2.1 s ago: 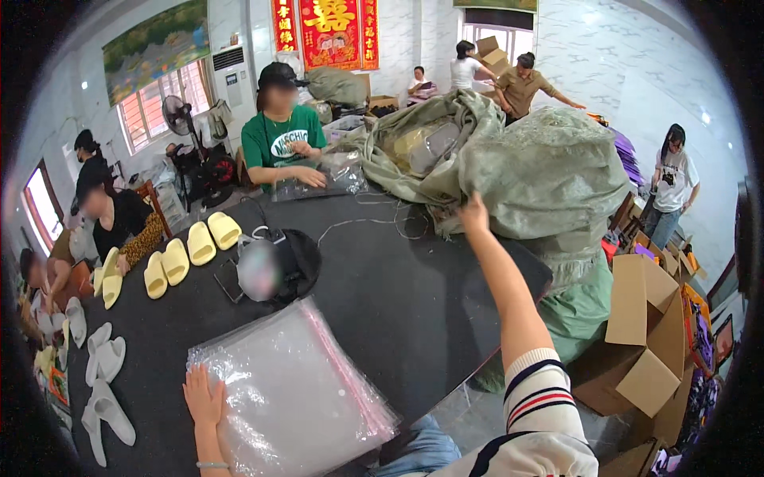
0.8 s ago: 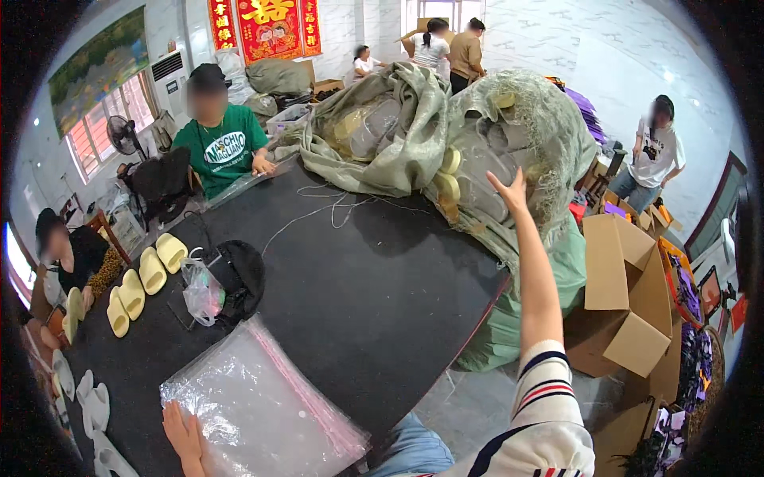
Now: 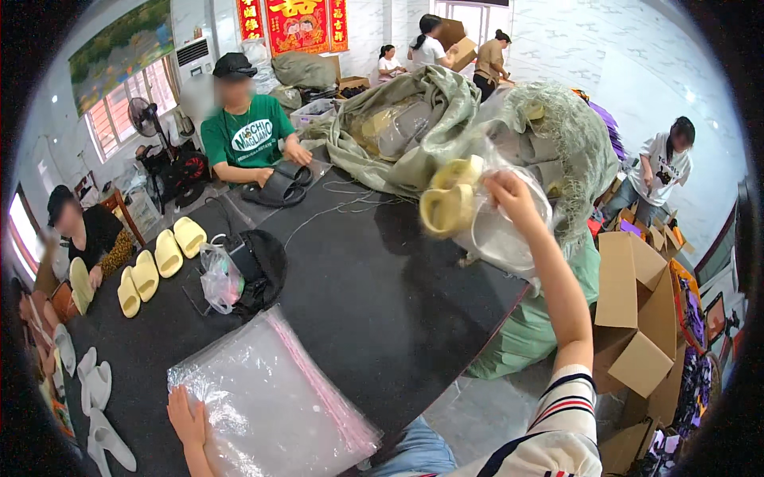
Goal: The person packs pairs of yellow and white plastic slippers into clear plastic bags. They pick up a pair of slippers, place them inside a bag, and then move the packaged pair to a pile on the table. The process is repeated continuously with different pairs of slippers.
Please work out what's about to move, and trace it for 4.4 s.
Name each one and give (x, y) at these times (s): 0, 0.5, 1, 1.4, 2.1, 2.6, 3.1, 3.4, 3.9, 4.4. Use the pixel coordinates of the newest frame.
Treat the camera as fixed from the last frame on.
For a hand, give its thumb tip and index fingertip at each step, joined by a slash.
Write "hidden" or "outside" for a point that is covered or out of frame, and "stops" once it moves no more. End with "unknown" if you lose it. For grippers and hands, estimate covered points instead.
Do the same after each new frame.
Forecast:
pair of yellow slippers: (451, 198) (354, 292) (339, 310) (349, 310) (349, 310) (355, 300) (249, 413) (254, 423) (245, 426) (245, 422)
clear plastic bag: (472, 191) (390, 250) (373, 274) (387, 268) (395, 275) (394, 266) (294, 376) (281, 404) (271, 421) (269, 415)
pair of white slippers: (507, 233) (427, 312) (404, 293) stops
clear plastic bag: (507, 236) (437, 310) (401, 292) stops
left hand: (199, 406)/(181, 387) (206, 400)/(185, 382) (206, 399)/(184, 382) (207, 397)/(184, 381) (208, 397)/(186, 381) (210, 395)/(185, 379) (197, 391)/(186, 377) (187, 394)/(188, 390) (198, 400)/(201, 400) (190, 394)/(199, 396)
right hand: (489, 181)/(485, 181) (458, 218)/(456, 218) (400, 242)/(413, 234) (414, 225)/(428, 219) (416, 269)/(398, 250) (366, 285)/(355, 272) (276, 394)/(251, 379) (267, 414)/(249, 405) (259, 420)/(243, 413) (265, 418)/(249, 413)

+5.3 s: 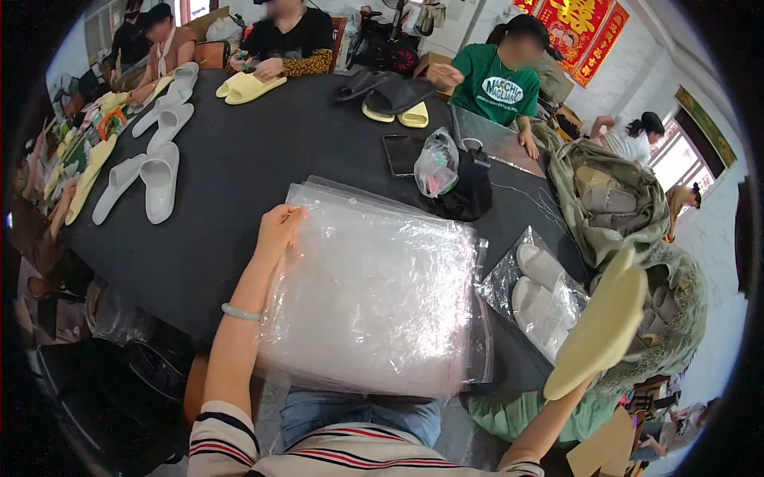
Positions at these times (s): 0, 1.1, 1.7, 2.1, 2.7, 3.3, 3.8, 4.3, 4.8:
pair of yellow slippers: (600, 324) (421, 279) (438, 282) (423, 276) (225, 226) (204, 219) (169, 185) (172, 200) (138, 200)
clear plastic bag: (376, 298) (352, 296) (374, 297) (355, 292) (348, 290) stops
left hand: (304, 209)/(305, 218) (277, 290)/(271, 239) (298, 314)/(305, 285) (400, 274)/(400, 273) (201, 215)/(209, 211) (230, 267)/(222, 243) (181, 221)/(172, 222) (206, 216)/(199, 197) (155, 222)/(142, 206)
right hand: (589, 322)/(587, 310) (410, 280)/(410, 267) (422, 284)/(418, 266) (453, 257)/(449, 245) (431, 276)/(438, 256) stops

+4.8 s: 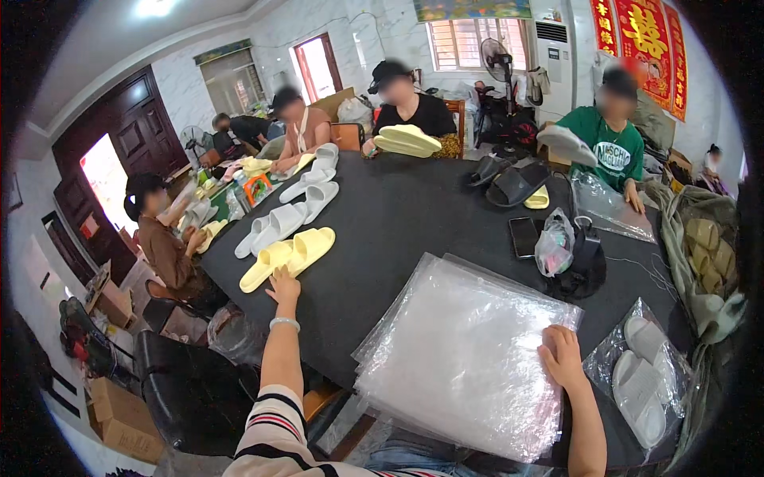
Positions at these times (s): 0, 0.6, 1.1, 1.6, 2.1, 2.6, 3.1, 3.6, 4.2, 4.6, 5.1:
pair of yellow slippers: (288, 258) (307, 267) stops
clear plastic bag: (468, 355) (475, 361) (475, 360) (482, 366) (482, 366) (482, 366) hidden hidden hidden hidden hidden
pair of white slippers: (642, 379) (642, 379) (642, 379) (642, 379) (645, 374) (635, 311) (513, 355) (495, 343) (609, 393) (629, 344) (484, 350)
clear plastic bag: (639, 377) (639, 377) (639, 377) (639, 377) (638, 364) (624, 292) (512, 352) (491, 359) (485, 363) (485, 364) (477, 361)
left hand: (300, 278)/(289, 263) (395, 305)/(407, 298) (404, 315)/(407, 296) (408, 346)/(414, 317) (410, 350)/(417, 320) (409, 350)/(416, 320) (415, 351)/(416, 316) (414, 346)/(427, 338) (405, 343)/(409, 339) (381, 367)/(390, 363) (367, 367)/(386, 366)
right hand: (545, 351)/(550, 332) (582, 320)/(580, 309) (571, 323)/(575, 310) (671, 363)/(696, 353) (674, 373)/(692, 347) (691, 299)/(704, 242) (588, 346)/(582, 337) (501, 351)/(496, 322) (617, 393)/(618, 378) (637, 354)/(642, 325) (525, 366)/(527, 340)

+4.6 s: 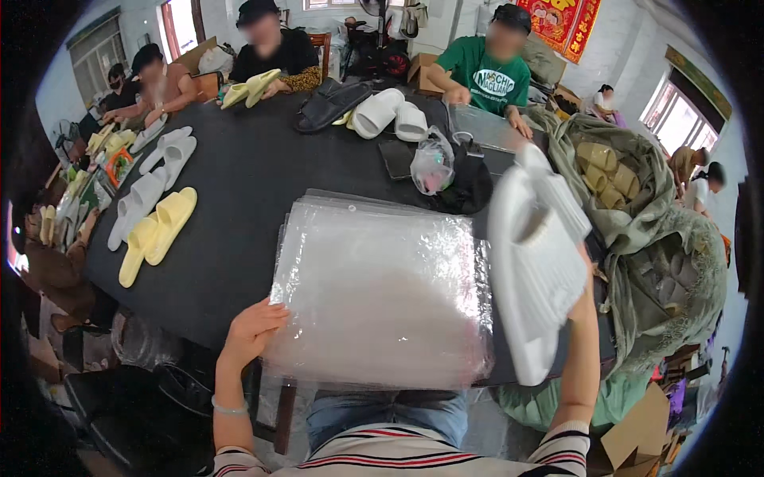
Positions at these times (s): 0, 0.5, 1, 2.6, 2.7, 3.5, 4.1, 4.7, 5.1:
pair of white slippers: (537, 256) (379, 283) (382, 284) (195, 237) (196, 237) (160, 226) hidden hidden hidden
left hand: (274, 327)/(282, 320) (261, 331)/(279, 325) (366, 277)/(375, 261) (215, 253)/(205, 233) (245, 270)/(226, 247) (183, 238)/(168, 231) unknown
right hand: (550, 266)/(548, 237) (426, 292)/(420, 264) (445, 287)/(439, 269) (434, 306)/(439, 271) (436, 306)/(442, 272) (443, 309)/(447, 280) (457, 280)/(471, 256) (457, 288)/(470, 257) (633, 270)/(655, 252)

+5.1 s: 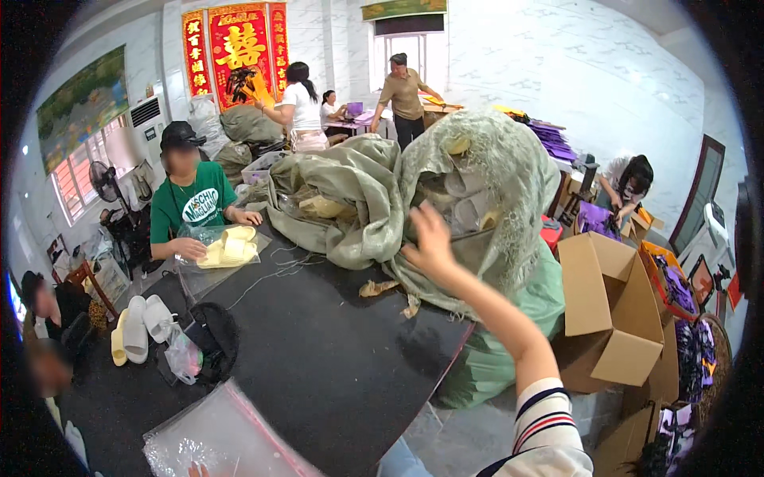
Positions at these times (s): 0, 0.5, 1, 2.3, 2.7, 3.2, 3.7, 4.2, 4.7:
bunch of bagged white and yellow slippers: (463, 203) (463, 203) (450, 212) (450, 213) (379, 264) (290, 337) (274, 341) stops
right hand: (409, 250)/(412, 213) (518, 178)/(520, 161) (464, 199)/(458, 185) (429, 241)/(420, 236) (357, 338)/(353, 338) (331, 392)/(316, 394) (356, 229)/(392, 208) (410, 212)/(403, 206) (361, 233)/(380, 197)

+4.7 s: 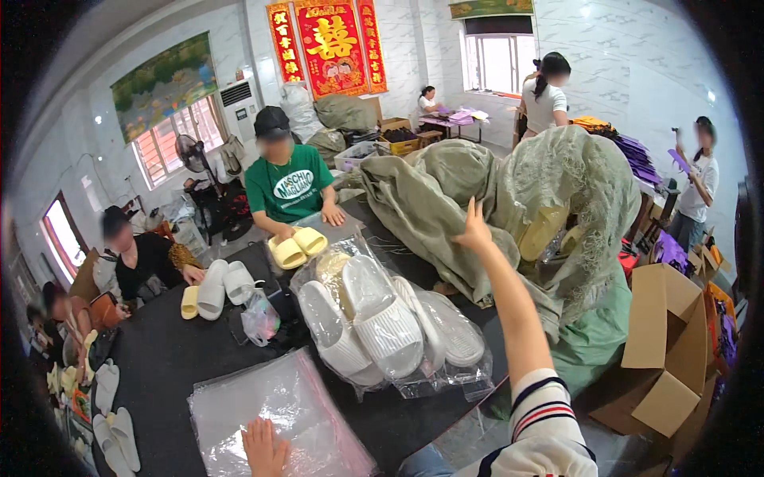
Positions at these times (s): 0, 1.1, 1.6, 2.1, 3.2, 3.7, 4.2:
green woven sack: (436, 209) (431, 227) (460, 259) (475, 292) (419, 174) (471, 211) (554, 187)
left hand: (282, 442)/(268, 424) (421, 233)/(425, 234) (493, 402)/(502, 373) (488, 459)/(494, 436) (337, 326)/(303, 310) (392, 323)/(349, 287) (397, 319)/(348, 265)
right hand: (455, 231)/(476, 199) (445, 345)/(433, 331) (475, 203)/(488, 192) (487, 188)/(495, 174) outside (634, 10)/(630, 12) (697, 89)/(693, 88)

